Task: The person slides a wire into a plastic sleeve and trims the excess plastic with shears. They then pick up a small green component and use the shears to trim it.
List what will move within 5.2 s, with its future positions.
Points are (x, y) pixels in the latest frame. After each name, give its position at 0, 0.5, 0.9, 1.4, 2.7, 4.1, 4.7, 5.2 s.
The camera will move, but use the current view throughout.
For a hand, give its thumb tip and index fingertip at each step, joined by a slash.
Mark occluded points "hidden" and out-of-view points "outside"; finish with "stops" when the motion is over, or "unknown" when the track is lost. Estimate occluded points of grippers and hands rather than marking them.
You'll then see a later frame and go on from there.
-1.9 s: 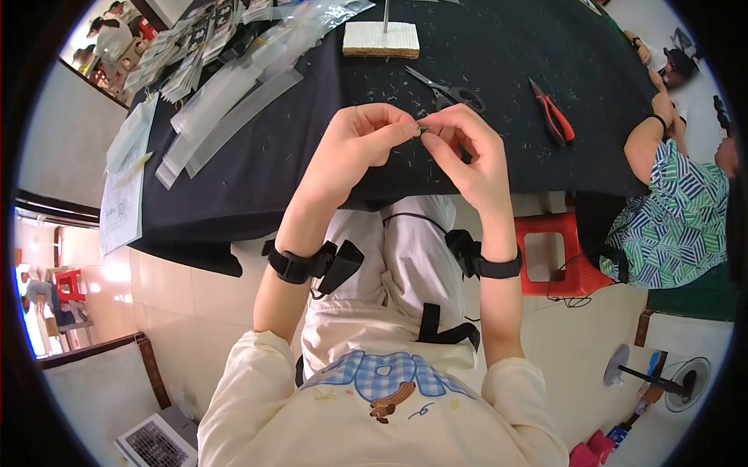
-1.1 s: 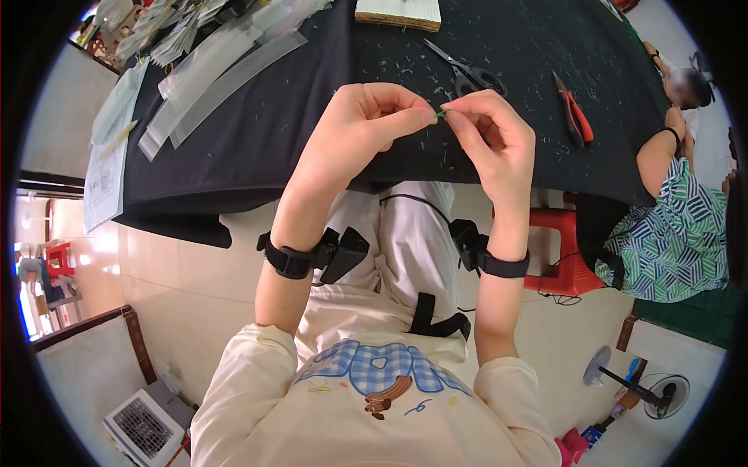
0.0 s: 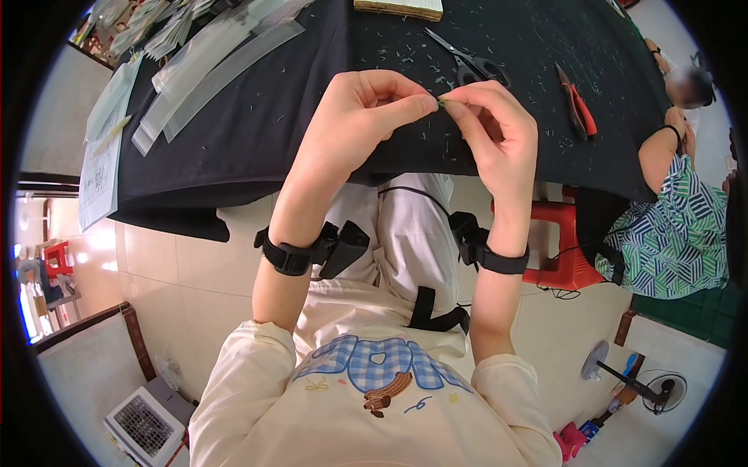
small green component with thread: (441, 102) (439, 103) (439, 104) (452, 91) (440, 100) stops
left hand: (426, 103)/(425, 104) (426, 102)/(425, 104) (429, 104)/(427, 104) (322, 41)/(364, 26) (426, 105)/(425, 105) (421, 102)/(416, 102) (427, 101)/(426, 101) unknown

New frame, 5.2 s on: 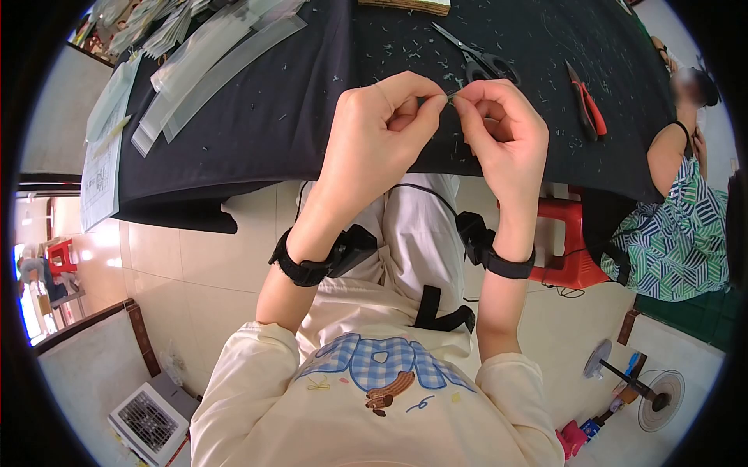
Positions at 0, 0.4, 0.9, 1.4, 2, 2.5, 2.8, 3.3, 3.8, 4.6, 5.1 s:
small green component with thread: (451, 97) (452, 99) (457, 106) (448, 101) (447, 99) (460, 90) (461, 84) (457, 87) (454, 95) (449, 93) (452, 100)
right hand: (459, 105)/(461, 97) (458, 107)/(462, 101) (460, 110)/(464, 104) (456, 109)/(460, 96) (454, 107)/(452, 95) (466, 101)/(465, 93) (471, 96)/(468, 89) (464, 97)/(461, 90) (464, 100)/(460, 93) (464, 103)/(461, 91) (581, 102)/(598, 103)

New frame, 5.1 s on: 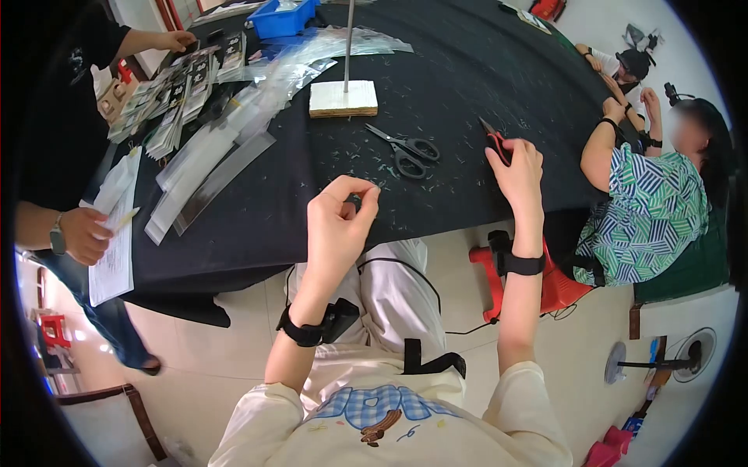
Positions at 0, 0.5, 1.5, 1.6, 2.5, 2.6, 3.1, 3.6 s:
red-handled pliers: (499, 144) (510, 152) (427, 228) (424, 228) (414, 230) stops
right hand: (492, 150)/(508, 145) (514, 146)/(504, 159) (436, 240)/(421, 249) (434, 240)/(419, 248) (426, 239)/(412, 252) (425, 239)/(412, 252) (429, 247)/(412, 250) (428, 256)/(409, 253)

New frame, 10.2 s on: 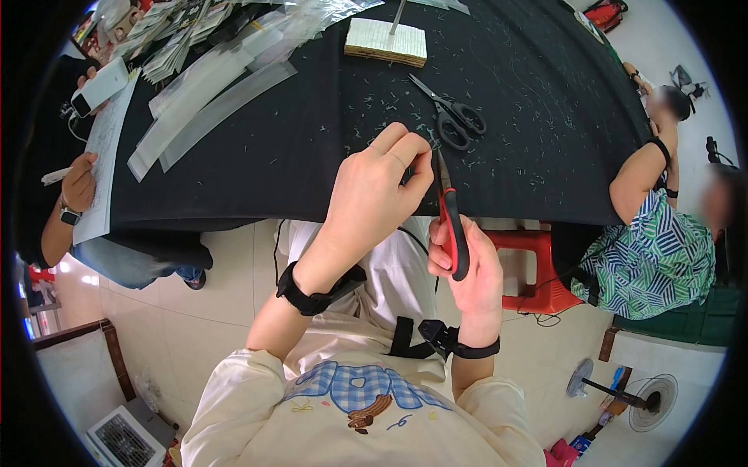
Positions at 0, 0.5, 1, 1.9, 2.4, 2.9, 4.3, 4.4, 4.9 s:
right hand: (474, 224)/(443, 239) (456, 232)/(440, 242) (466, 229)/(441, 238) (462, 235)/(444, 239) (459, 240)/(440, 238) (457, 243)/(440, 239) (471, 223)/(439, 238) unknown

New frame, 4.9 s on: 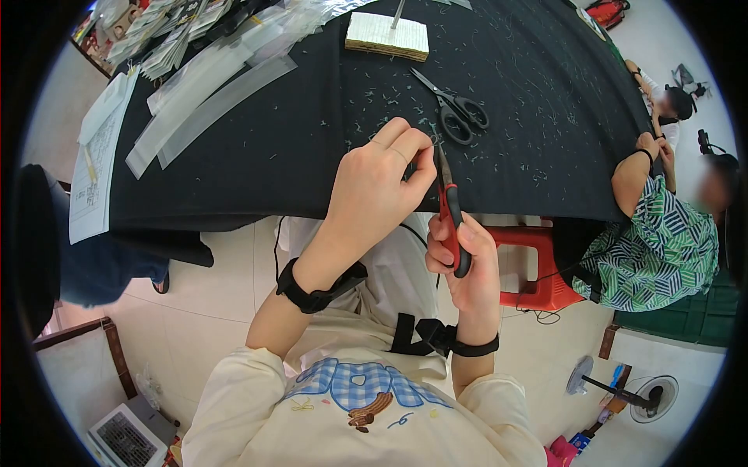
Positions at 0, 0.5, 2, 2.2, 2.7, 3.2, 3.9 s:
small green component with thread: (435, 142) (435, 143) (409, 121) (411, 123) (416, 126) stops
red-handled pliers: (452, 208) (452, 207) (571, 143) (605, 167) stops
black scissors: (452, 105) (452, 105) (452, 105) (452, 105) (448, 102) (478, 113) (496, 105)
left hand: (420, 151)/(421, 149) (419, 150)/(420, 149) (401, 122)/(403, 128) unknown
right hand: (464, 227)/(442, 234) (457, 225)/(441, 230) (569, 148)/(561, 145) (549, 127)/(552, 120) (465, 127)/(470, 105) (486, 133)/(496, 113) (497, 116)/(508, 77)

